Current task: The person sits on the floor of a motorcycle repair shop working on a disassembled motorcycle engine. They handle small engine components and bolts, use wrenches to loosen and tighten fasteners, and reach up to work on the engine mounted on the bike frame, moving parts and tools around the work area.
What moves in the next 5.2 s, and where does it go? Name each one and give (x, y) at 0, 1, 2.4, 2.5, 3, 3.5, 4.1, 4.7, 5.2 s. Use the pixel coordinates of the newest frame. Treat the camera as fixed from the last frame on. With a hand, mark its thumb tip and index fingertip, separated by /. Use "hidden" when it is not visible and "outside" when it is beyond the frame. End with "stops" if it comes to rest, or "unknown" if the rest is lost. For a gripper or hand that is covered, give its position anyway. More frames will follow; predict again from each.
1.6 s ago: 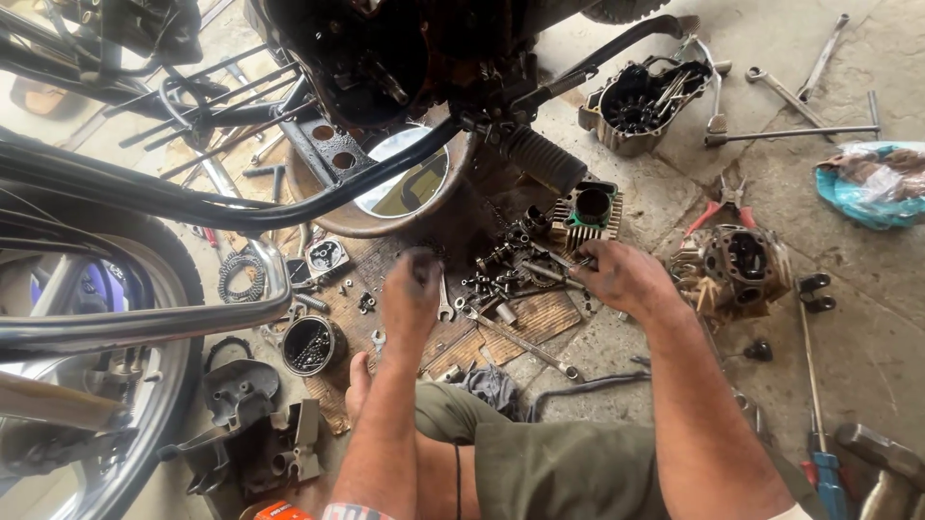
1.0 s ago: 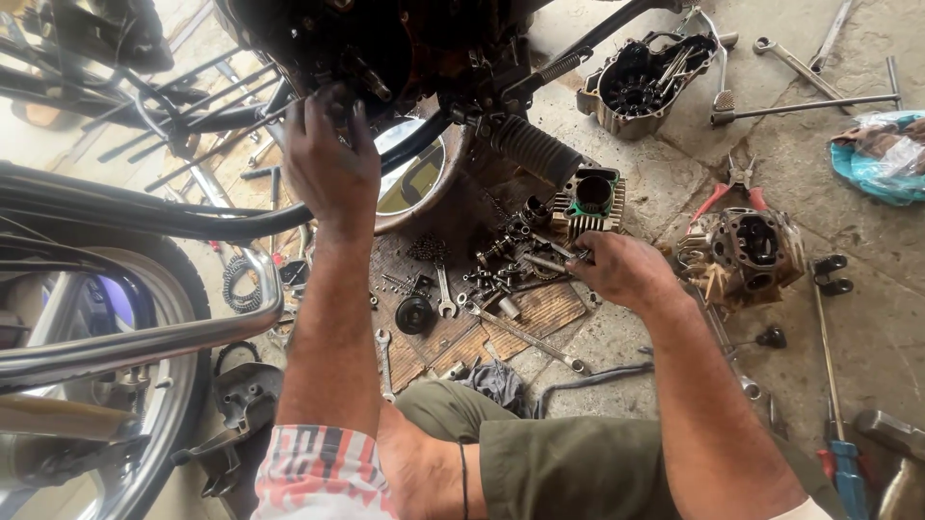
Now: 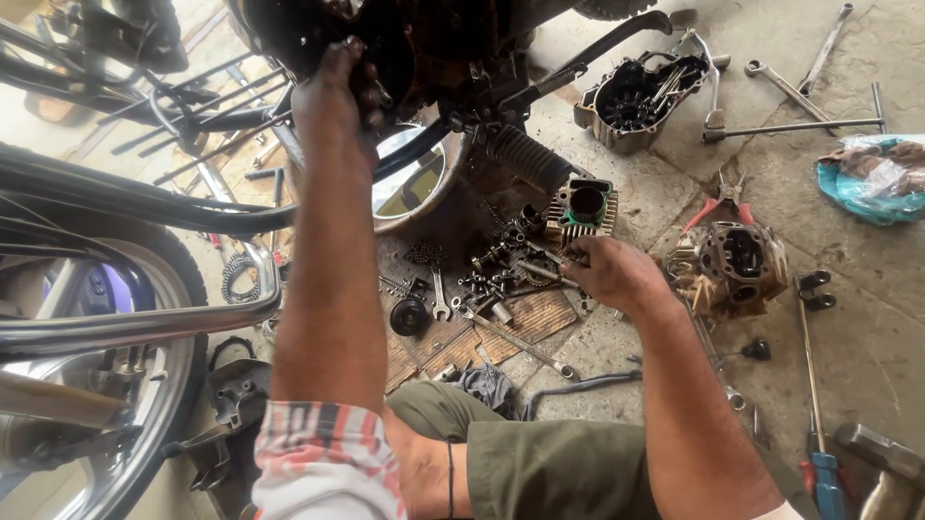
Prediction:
bent dark socket wrench: (555, 257) (539, 256) (592, 272) (588, 272) (596, 272) (592, 273) (592, 270) (568, 264) (565, 263)
left hand: (345, 44)/(348, 58) (415, 231)/(404, 223) (326, 95)/(309, 104) (329, 91)/(311, 101) (326, 105)/(305, 106) (281, 52)/(275, 53) (322, 80)/(312, 85) (304, 77)/(297, 62) (307, 77)/(299, 63)

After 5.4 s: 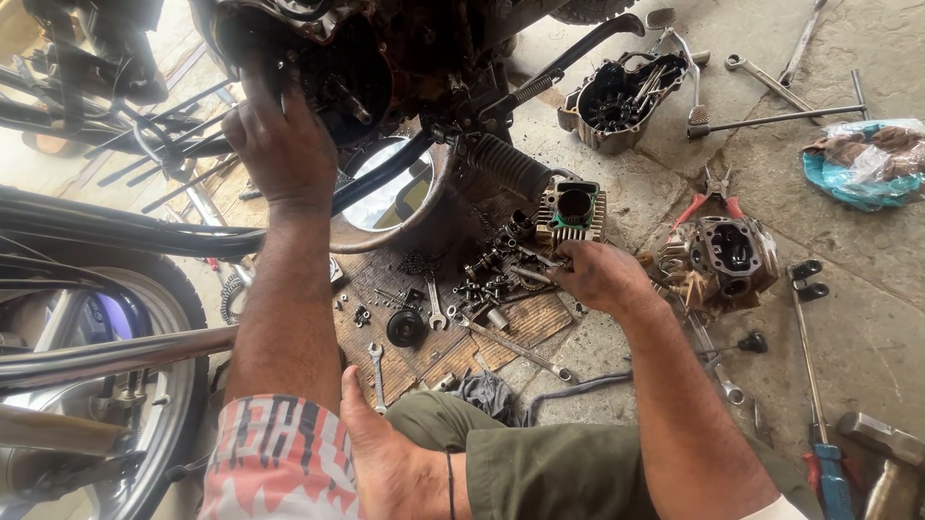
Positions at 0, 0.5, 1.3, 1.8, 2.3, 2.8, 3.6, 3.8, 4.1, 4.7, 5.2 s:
short steel socket: (497, 319) (497, 319) (497, 319) (497, 319) (497, 319) (496, 309) (495, 291) (483, 279) (417, 149) (390, 67) (382, 63)
bent dark socket wrench: (545, 260) (542, 259) (584, 264) (573, 276) (607, 277) stops
small dark engine fastener: hidden (392, 271) (406, 278) (389, 275) (410, 284) (426, 287) (469, 287) (459, 281) (470, 271) (480, 278) (478, 274)
left hand: (286, 95)/(279, 69) (403, 259)/(383, 241) (416, 275)/(411, 274) (399, 273)/(396, 270) (416, 279)/(413, 279) (433, 288)/(432, 288) (469, 287)/(480, 287) (462, 285)/(473, 270) (474, 275)/(482, 263) (486, 282)/(490, 270) (484, 277)/(487, 267)
right hand: (549, 275)/(564, 253) (553, 272)/(568, 250) (608, 255)/(621, 249) (587, 282)/(607, 288) (511, 334)/(521, 315) (507, 329)/(521, 300) (480, 304)/(497, 291) (474, 291)/(479, 282) (403, 173)/(424, 166) (369, 65)/(391, 70) (363, 70)/(398, 58)

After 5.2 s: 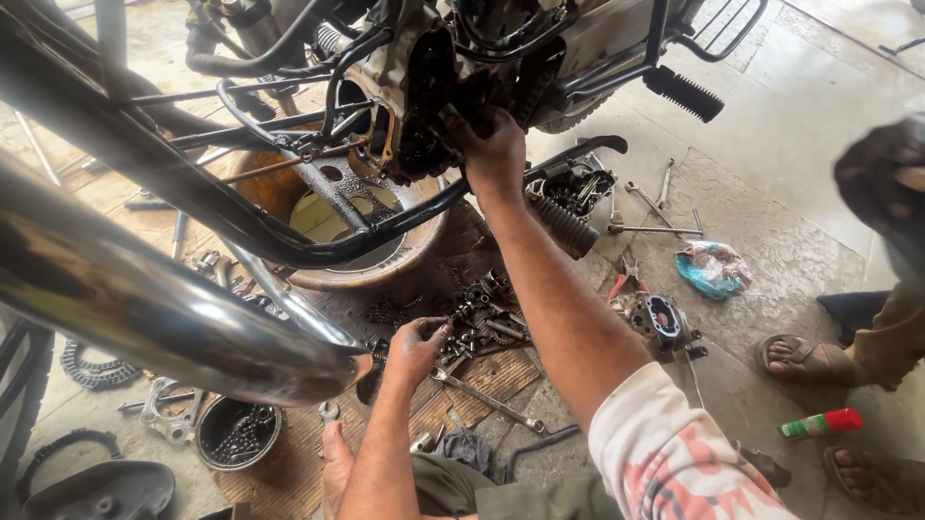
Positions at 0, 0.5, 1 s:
short steel socket: (449, 116) (540, 310) hidden
left hand: (447, 328)/(443, 320) (453, 345)/(443, 336) (539, 378)/(549, 361)
right hand: (444, 115)/(461, 117) (553, 303)/(543, 297) (597, 320)/(591, 302)

